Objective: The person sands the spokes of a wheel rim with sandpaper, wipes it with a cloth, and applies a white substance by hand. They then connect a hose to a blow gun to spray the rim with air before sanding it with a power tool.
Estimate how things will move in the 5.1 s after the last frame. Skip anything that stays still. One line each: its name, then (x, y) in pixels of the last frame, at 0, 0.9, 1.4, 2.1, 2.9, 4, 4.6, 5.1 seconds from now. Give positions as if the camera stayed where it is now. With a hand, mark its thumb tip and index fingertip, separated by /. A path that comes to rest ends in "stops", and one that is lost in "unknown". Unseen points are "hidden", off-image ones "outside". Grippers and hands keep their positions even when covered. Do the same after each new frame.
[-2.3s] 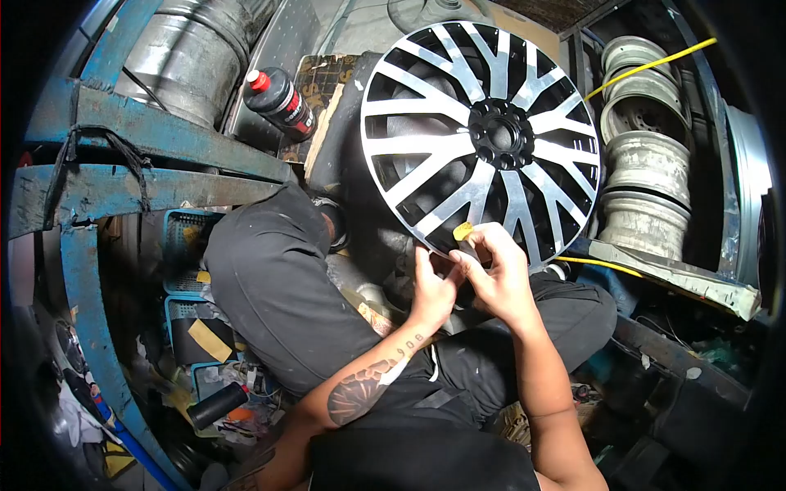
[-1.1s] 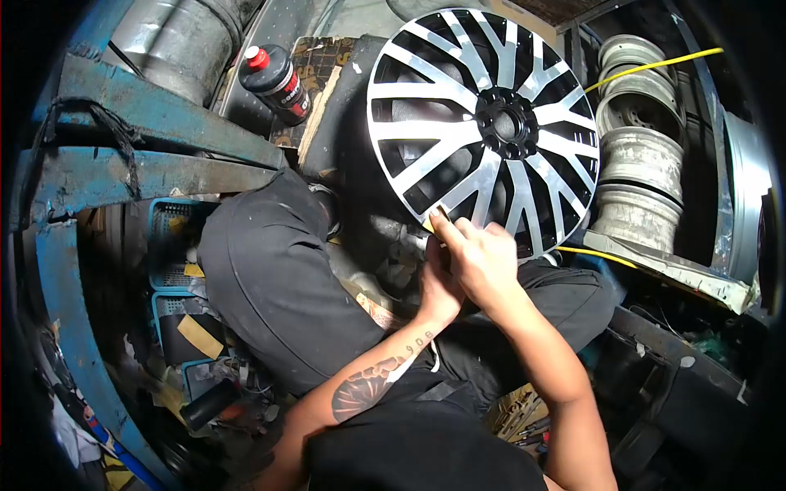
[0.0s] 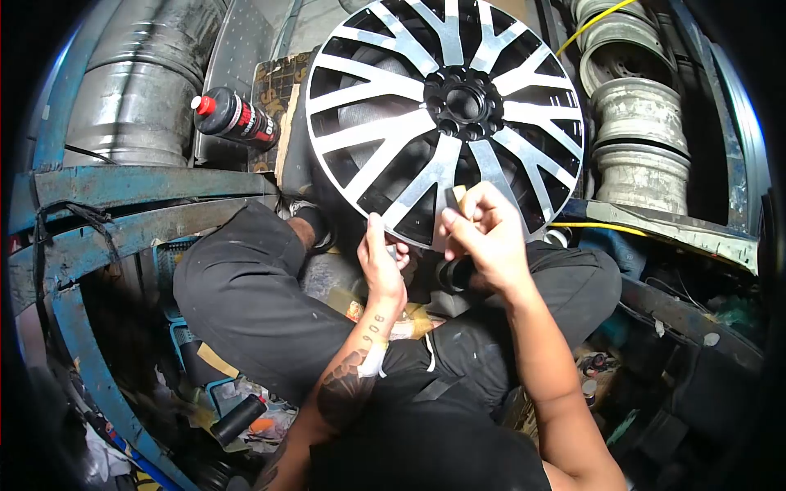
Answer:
yellow-backed gray sandpaper piece: (457, 199) (390, 225) (396, 218) (387, 224) (394, 220) (402, 228) (393, 217) (390, 221)
left hand: (365, 214)/(393, 229) (446, 251)/(417, 226) (433, 247)/(418, 220) (444, 253)/(430, 236) (451, 253)/(398, 221) (448, 252)/(415, 226) (445, 252)/(421, 231) (446, 253)/(429, 230)
right hand: (445, 217)/(451, 213) (410, 244)/(396, 226) (414, 244)/(398, 226) (404, 251)/(394, 233) (409, 242)/(390, 218) (419, 250)/(406, 236) (404, 247)/(394, 223) (408, 247)/(393, 227)

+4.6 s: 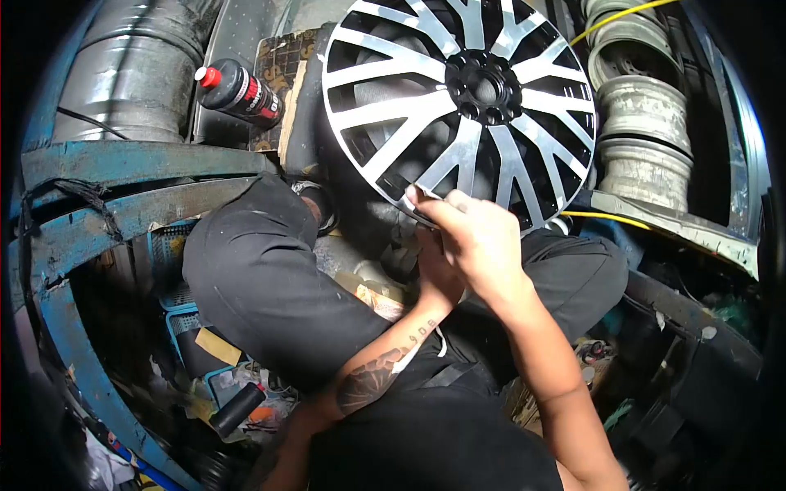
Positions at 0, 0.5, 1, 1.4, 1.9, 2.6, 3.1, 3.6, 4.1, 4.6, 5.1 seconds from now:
yellow-backed gray sandpaper piece: (421, 198) (414, 202) (418, 203) (499, 182) (502, 186) (483, 198) (480, 201) (442, 203) (416, 216) (428, 229) (464, 255)
left hand: (463, 235)/(437, 213) (464, 237)/(445, 212) (471, 238)/(448, 215) (400, 213)/(414, 209) (398, 200)/(408, 198) (413, 201)/(390, 199) (406, 200)/(382, 195) (431, 207)/(406, 195) (472, 236)/(459, 225) (450, 251)/(445, 237) (439, 243)/(444, 238)
right hand: (432, 229)/(422, 205) (433, 230)/(417, 208) (435, 233)/(419, 210) (500, 213)/(488, 182) (491, 200)/(492, 171) (480, 194)/(471, 195) (475, 195)/(468, 201) (444, 224)/(443, 198) (441, 236)/(421, 206) (452, 240)/(433, 219) (468, 271)/(469, 256)

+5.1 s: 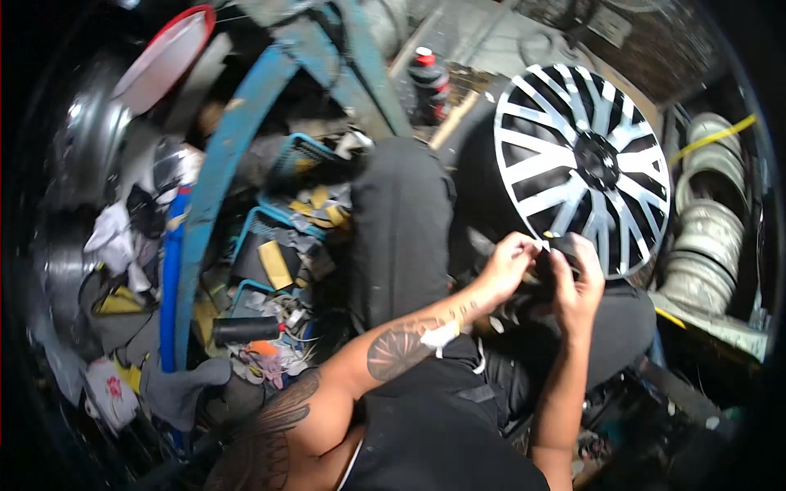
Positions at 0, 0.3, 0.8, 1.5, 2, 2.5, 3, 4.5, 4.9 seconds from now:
yellow-backed gray sandpaper piece: (556, 242) (533, 258) (486, 287) (535, 289) (535, 213) (527, 206) (525, 217) (532, 214) (533, 211)
dark gray sandpaper square: (544, 260) (526, 241) (431, 198) hidden hidden hidden hidden hidden hidden
left hand: (535, 244)/(537, 246) (501, 240)/(506, 248) (402, 197)/(420, 195) (479, 131)/(477, 97) (563, 80)/(558, 79) (544, 57)/(541, 58) (546, 49)/(543, 56) (565, 60)/(564, 64) (557, 99)/(570, 62)
right hand: (555, 257)/(559, 245) (506, 273)/(531, 243) (490, 281)/(495, 275) (516, 297)/(517, 283) (532, 239)/(532, 213) (535, 228)/(523, 203) (539, 234)/(527, 213) stops

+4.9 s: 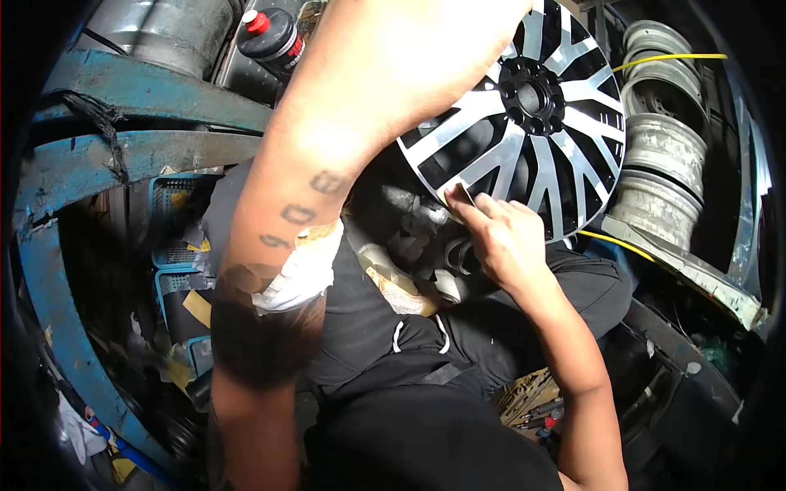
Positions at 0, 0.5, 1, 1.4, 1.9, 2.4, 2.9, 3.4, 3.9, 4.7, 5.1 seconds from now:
yellow-backed gray sandpaper piece: (459, 195) (471, 209) (470, 198) (461, 179) (467, 189) (521, 193) (538, 222) (556, 203) (507, 189) (458, 181) (462, 189)
left hand: (490, 49)/outside (528, 68)/(528, 14) (558, 39)/outside (535, 1)/outside outside (510, 104)/(530, 98) (545, 200)/(529, 190) (540, 201)/(514, 191) (523, 31)/(507, 26) outside outside/(501, 5)
right hand: (474, 224)/(456, 200) (487, 233)/(467, 206) (493, 227)/(473, 201) (488, 216)/(466, 178) (488, 216)/(464, 192) (532, 199)/(532, 183) (531, 207)/(521, 180) (566, 201)/(552, 168) (495, 214)/(509, 194) (480, 217)/(463, 183) (479, 221)/(463, 190)

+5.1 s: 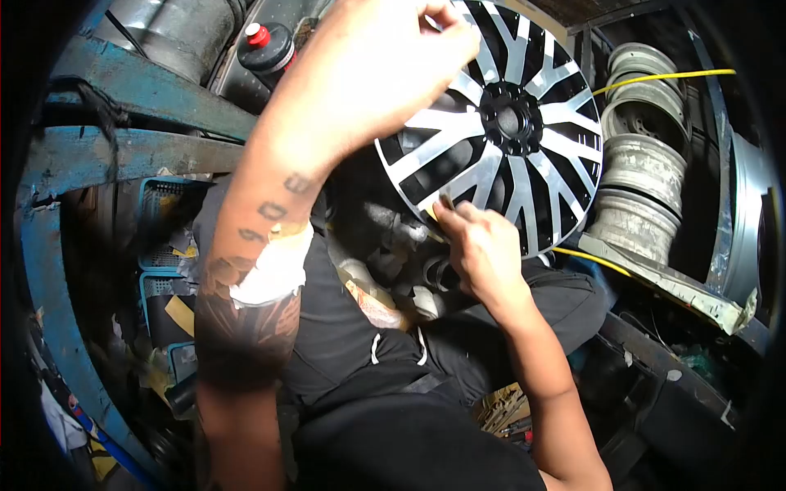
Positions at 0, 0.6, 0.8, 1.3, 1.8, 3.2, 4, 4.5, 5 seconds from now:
yellow-backed gray sandpaper piece: (440, 206) (439, 207) (434, 198) (441, 206) (501, 185) (441, 211) (435, 206) stops
left hand: (489, 30)/(480, 38) (513, 45)/(493, 27) (498, 32)/outside (497, 7)/outside (475, 168)/(507, 158) (499, 4)/outside (511, 7)/(511, 7) (515, 10)/(510, 7) (484, 1)/outside
right hand: (455, 236)/(441, 206) (459, 235)/(439, 207) (455, 234)/(440, 206) (457, 233)/(437, 204) (501, 205)/(502, 185) (461, 243)/(442, 209) (464, 243)/(442, 209) (461, 232)/(438, 194) (456, 231)/(436, 198)

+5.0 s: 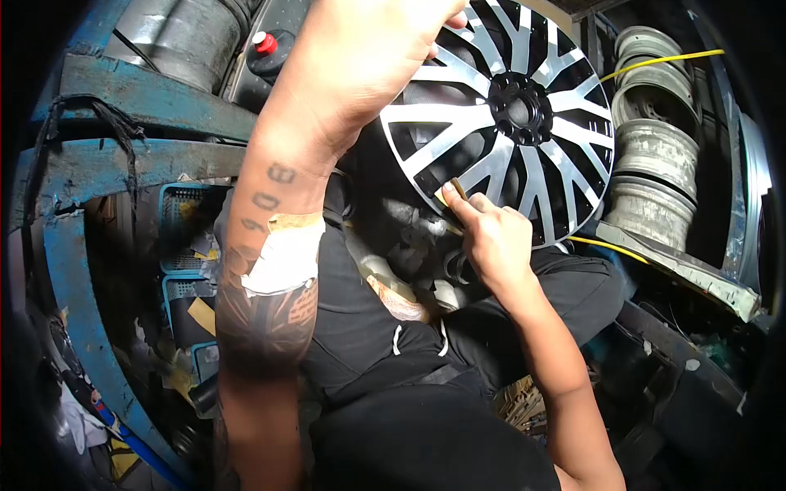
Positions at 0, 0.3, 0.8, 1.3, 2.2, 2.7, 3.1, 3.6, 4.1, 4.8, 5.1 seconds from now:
yellow-backed gray sandpaper piece: (450, 193) (458, 199) (461, 211) (460, 215) (450, 197) (454, 207) (451, 203) (455, 197) (536, 174) (559, 200) (468, 204)
left hand: outside outside outside outside outside (485, 10)/outside (528, 21)/(520, 0) (562, 40)/(551, 17) (520, 87)/(532, 78) (544, 175)/(577, 142) (525, 24)/outside
right hand: (470, 222)/(449, 190) (478, 223)/(452, 194) (486, 239)/(461, 206) (482, 240)/(458, 212) (469, 227)/(449, 198) (468, 237)/(448, 207) (467, 237)/(449, 207) (469, 233)/(449, 201) (522, 201)/(517, 175) (553, 214)/(524, 190) (479, 229)/(470, 205)

